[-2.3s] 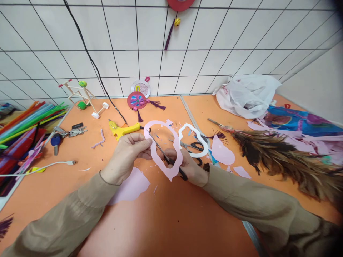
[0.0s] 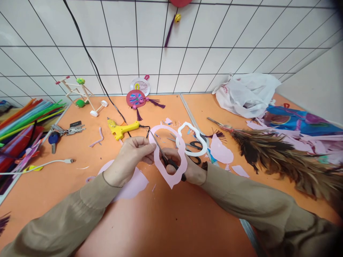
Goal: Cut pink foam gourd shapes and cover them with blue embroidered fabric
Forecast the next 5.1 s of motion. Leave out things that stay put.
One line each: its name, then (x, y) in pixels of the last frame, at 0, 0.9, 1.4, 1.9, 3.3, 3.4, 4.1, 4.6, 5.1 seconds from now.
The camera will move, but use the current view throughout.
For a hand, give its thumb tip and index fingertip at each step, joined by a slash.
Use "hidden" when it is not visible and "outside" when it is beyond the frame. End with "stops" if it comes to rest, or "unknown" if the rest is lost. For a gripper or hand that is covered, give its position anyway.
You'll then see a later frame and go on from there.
right hand: (166, 169)/(162, 165) (165, 166)/(162, 165) (163, 166)/(161, 164) (159, 167)/(163, 166) stops

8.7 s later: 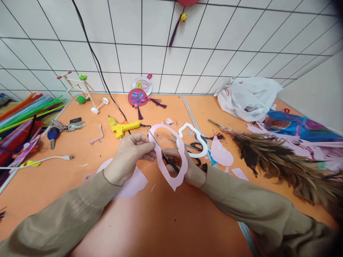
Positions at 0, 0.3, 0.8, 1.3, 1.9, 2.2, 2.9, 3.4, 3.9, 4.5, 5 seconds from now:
pink foam gourd outline: (169, 155) (170, 155) (170, 157) (171, 157) (171, 157) (171, 156) (172, 152) (173, 152) (172, 146) stops
right hand: (159, 169)/(161, 167) (161, 168)/(162, 165) (161, 168)/(168, 167) (162, 169)/(161, 165) (162, 165)/(161, 166) (160, 165)/(165, 166) (160, 170)/(163, 165) (161, 170)/(163, 167) (165, 173)/(163, 166) stops

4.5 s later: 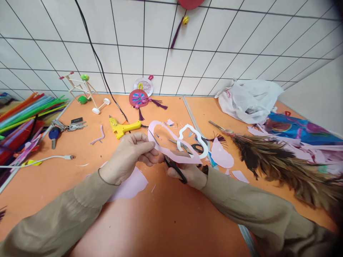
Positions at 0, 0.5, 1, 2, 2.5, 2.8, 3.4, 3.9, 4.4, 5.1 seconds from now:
left hand: (159, 144)/(154, 148) (159, 144)/(153, 149) (159, 143)/(154, 148) (159, 145)/(152, 151) (158, 150)/(151, 155) (157, 151)/(152, 155) (159, 150)/(154, 153) (161, 148)/(155, 153) (162, 150)/(156, 154) (159, 145)/(153, 150)

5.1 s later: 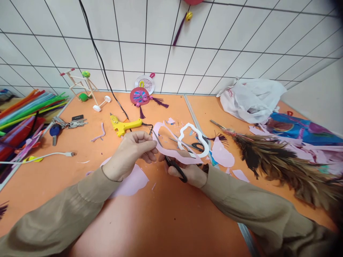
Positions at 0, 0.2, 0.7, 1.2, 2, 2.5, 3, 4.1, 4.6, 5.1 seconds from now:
pink foam gourd outline: (174, 145) (175, 140) (174, 138) (173, 140) (172, 139) (170, 143) (171, 142) (170, 139) (167, 143) (155, 128)
black-handled scissors: (166, 158) (166, 158) (166, 157) (166, 158) (166, 158) (166, 158) (166, 158) (166, 157) (164, 156) (153, 145)
left hand: (160, 143)/(154, 148) (162, 144)/(155, 149) (161, 146)/(156, 149) (161, 145)/(156, 149) (161, 143)/(156, 147) (160, 144)/(155, 149) (161, 145)/(157, 150) (162, 145)/(157, 149) (161, 141)/(155, 147) (150, 128)/(142, 129)
right hand: (166, 170)/(160, 163) (167, 171)/(162, 163) (167, 171)/(160, 162) (168, 171)/(160, 163) (167, 172)/(161, 165) (169, 173)/(159, 163) (168, 171)/(161, 164) (166, 171)/(161, 164) (167, 169)/(158, 161) (151, 155)/(148, 153)

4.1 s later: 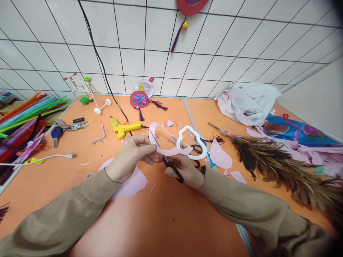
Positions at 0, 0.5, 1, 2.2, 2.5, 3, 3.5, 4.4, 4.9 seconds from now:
pink foam gourd outline: (168, 141) (166, 145) (154, 130) (166, 130) (166, 133) stops
black-handled scissors: (165, 158) (163, 158) (152, 147) (160, 146) (160, 147) stops
left hand: (161, 147)/(156, 151) (160, 143)/(154, 148) (149, 131)/(142, 131) (159, 132)/(151, 136) (162, 136)/(151, 136) (163, 136)/(151, 137) (159, 136)/(151, 136) (157, 134)/(151, 137) (159, 132)/(151, 137)
right hand: (164, 172)/(160, 166) (166, 170)/(157, 162) (150, 156)/(147, 155) (164, 158)/(154, 155) (162, 157)/(158, 160) (159, 157)/(155, 158) (155, 158)/(159, 158) stops

